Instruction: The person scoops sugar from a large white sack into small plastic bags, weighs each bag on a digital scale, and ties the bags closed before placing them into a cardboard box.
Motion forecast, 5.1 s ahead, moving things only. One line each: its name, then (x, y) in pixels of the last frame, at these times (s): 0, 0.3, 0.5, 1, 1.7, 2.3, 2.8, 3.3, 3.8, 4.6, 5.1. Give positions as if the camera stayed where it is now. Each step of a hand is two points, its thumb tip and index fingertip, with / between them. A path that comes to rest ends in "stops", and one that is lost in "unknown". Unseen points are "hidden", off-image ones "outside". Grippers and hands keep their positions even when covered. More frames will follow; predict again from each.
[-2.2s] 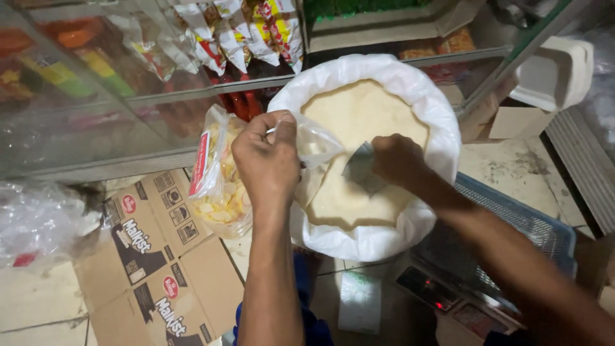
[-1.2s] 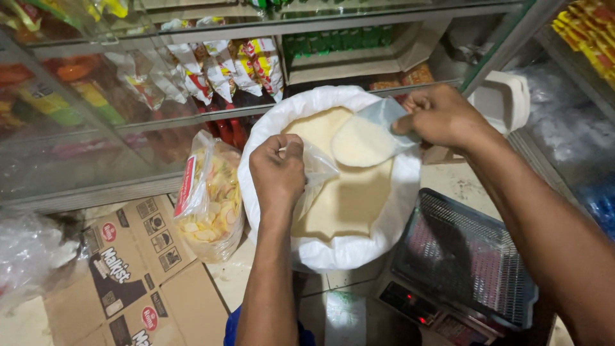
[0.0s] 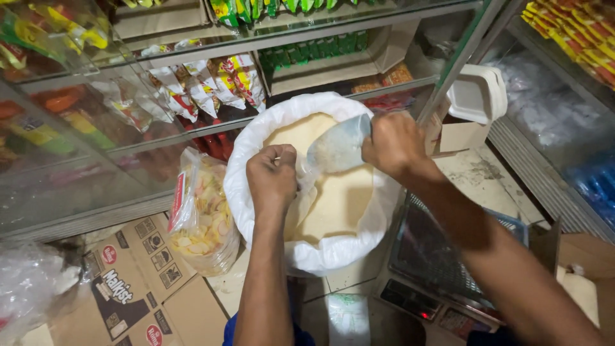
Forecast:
metal scoop: (341, 145) (344, 168) (333, 194) stops
small clear plastic sugar bag: (304, 190) (308, 185) (310, 183) (310, 169) (295, 161) (295, 161) (334, 144) (511, 191) (466, 266) (471, 271) (461, 266)
left hand: (285, 149)/(293, 150) (289, 147)/(296, 148) (294, 142)/(301, 143) (293, 147)/(262, 139) (271, 136)/(275, 130) (279, 129)/(287, 126) (313, 106)/(323, 107) (505, 152)/(509, 165) (462, 254)/(459, 252) (480, 269)/(456, 243) (450, 261)/(447, 258)
right hand: (369, 141)/(378, 136) (362, 159)/(367, 157) (320, 149)/(323, 153) (309, 138)/(303, 149) (318, 143)/(305, 144) (312, 132)/(306, 134) (345, 109)/(352, 130) (531, 162)/(540, 188) (477, 253)/(484, 270) (480, 263)/(486, 247) (478, 259)/(479, 260)

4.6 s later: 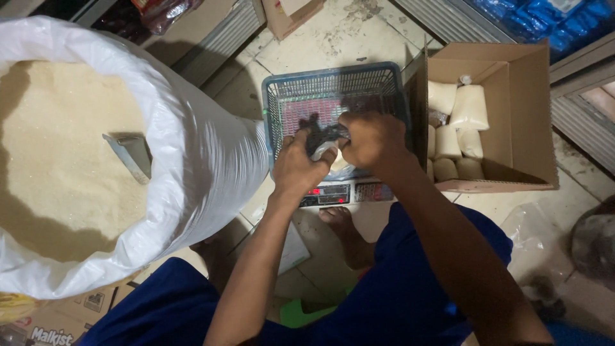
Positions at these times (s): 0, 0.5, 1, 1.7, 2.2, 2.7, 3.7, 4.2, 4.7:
metal scoop: (130, 156) (130, 156) (129, 159) (129, 163) (133, 174) (110, 155) outside outside (100, 143)
small clear plastic sugar bag: (332, 159) (332, 152) (104, 120) outside outside outside outside outside outside
left hand: (332, 155)/(310, 134) (318, 153)/(318, 150) (32, 144)/(59, 118) outside outside outside outside outside outside
right hand: (340, 144)/(340, 123) (345, 136)/(348, 135) (61, 58)/(83, 72) (122, 153)/(131, 129) (142, 161)/(147, 153) (124, 131)/(125, 124) outside outside (103, 107)/(113, 115)

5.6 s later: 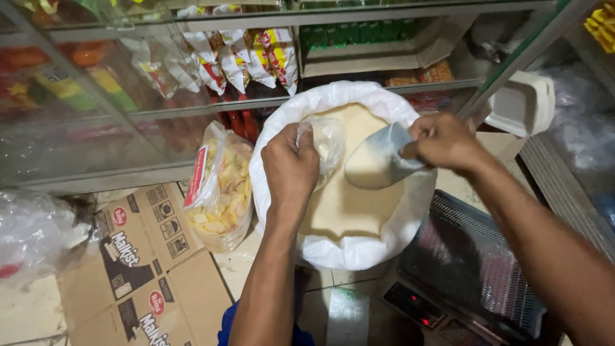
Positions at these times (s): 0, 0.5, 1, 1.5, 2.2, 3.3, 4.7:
metal scoop: (381, 159) (362, 117) (364, 91) (356, 191) stops
small clear plastic sugar bag: (326, 149) (338, 170) (336, 156) (343, 157) (342, 170) (339, 167) (510, 267)
left hand: (300, 130)/(307, 129) (315, 133)/(324, 135) (315, 133)/(315, 153) (321, 132)/(328, 136) (332, 135)/(336, 135) (325, 134)/(327, 125) (507, 245)/(508, 245)
right hand: (406, 152)/(411, 148) (399, 107)/(404, 103) (401, 80)/(405, 57) (372, 136)/(375, 149) (361, 139)/(366, 144) (363, 137)/(366, 135) (534, 251)/(540, 272)

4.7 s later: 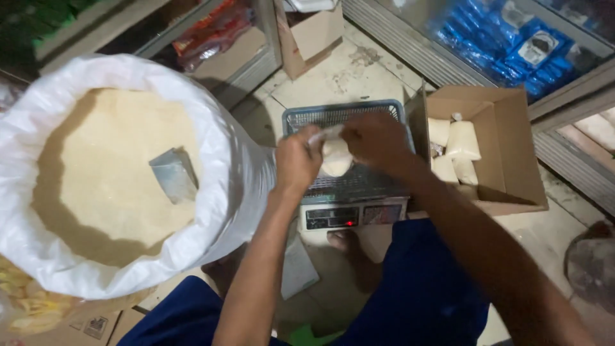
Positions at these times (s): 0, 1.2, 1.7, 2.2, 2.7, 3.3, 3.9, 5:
metal scoop: (174, 175) (174, 175) (174, 175) (174, 175) (174, 175) (174, 175) (170, 185) outside
small clear plastic sugar bag: (334, 154) (343, 175) (343, 175) (341, 175) (341, 176) (205, 134) (32, 179) (80, 195)
left hand: (321, 136)/(323, 135) (335, 170)/(323, 152) (334, 173)/(327, 169) (336, 183)/(327, 176) (331, 174)/(326, 176) (154, 116)/(162, 80) outside (14, 175)/(33, 167)
right hand: (344, 126)/(357, 142) (344, 166)/(351, 151) (349, 164)/(355, 159) (352, 168)/(355, 164) (350, 169)/(352, 165) (211, 93)/(233, 109) (148, 148)/(157, 150) (2, 144)/outside

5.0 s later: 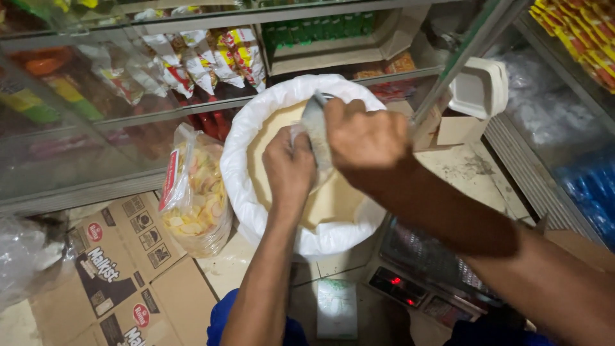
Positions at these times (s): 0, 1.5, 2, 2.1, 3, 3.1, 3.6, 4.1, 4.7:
metal scoop: (317, 130) (332, 118) (314, 137) (324, 141) (356, 123) (349, 135) (333, 181) stops
small clear plastic sugar bag: (318, 168) (314, 170) (309, 184) (306, 184) (306, 164) (309, 162) (319, 168) (389, 154) (487, 244)
left hand: (298, 135)/(305, 135) (292, 117)/(300, 116) (290, 130)/(277, 119) (288, 130)/(276, 119) (284, 127)/(271, 108) (286, 127)/(274, 108) (306, 126)/(294, 101) (364, 107)/(366, 79) (476, 223)/(480, 207)
right hand: (355, 123)/(346, 127) (363, 123)/(373, 119) (335, 140)/(339, 127) (348, 141)/(351, 134) (382, 127)/(389, 121) (374, 139)/(379, 132) (334, 140)/(329, 137) (428, 107)/(415, 109) (507, 233)/(510, 241)

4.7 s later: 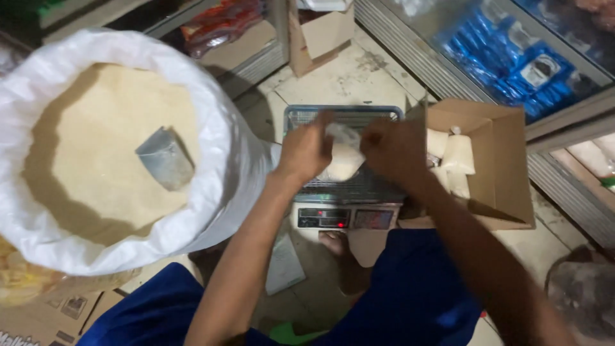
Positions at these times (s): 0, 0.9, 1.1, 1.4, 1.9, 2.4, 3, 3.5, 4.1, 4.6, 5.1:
metal scoop: (164, 159) (164, 159) (164, 159) (164, 159) (164, 159) (164, 159) (164, 159) (150, 166) (170, 103) (360, 166) (354, 175)
small clear plastic sugar bag: (342, 157) (347, 178) (348, 178) (348, 176) (343, 178) (338, 175) (249, 197) (249, 197) (249, 197) (317, 184) (323, 180)
left hand: (329, 138)/(330, 119) (344, 177)/(327, 154) (340, 168)/(324, 144) (338, 166)/(328, 154) (335, 192)/(336, 179) (213, 135)/(203, 116) outside outside outside (296, 179)/(302, 173) (331, 198)/(323, 168)
right hand: (361, 136)/(366, 142) (351, 172)/(349, 157) (359, 163)/(356, 147) (350, 164)/(348, 156) (358, 180)/(359, 181) (367, 156)/(358, 161) (187, 119)/(198, 129) (145, 128)/(143, 143) (200, 72)/(214, 69) (379, 163)/(386, 151) (365, 183)/(373, 166)

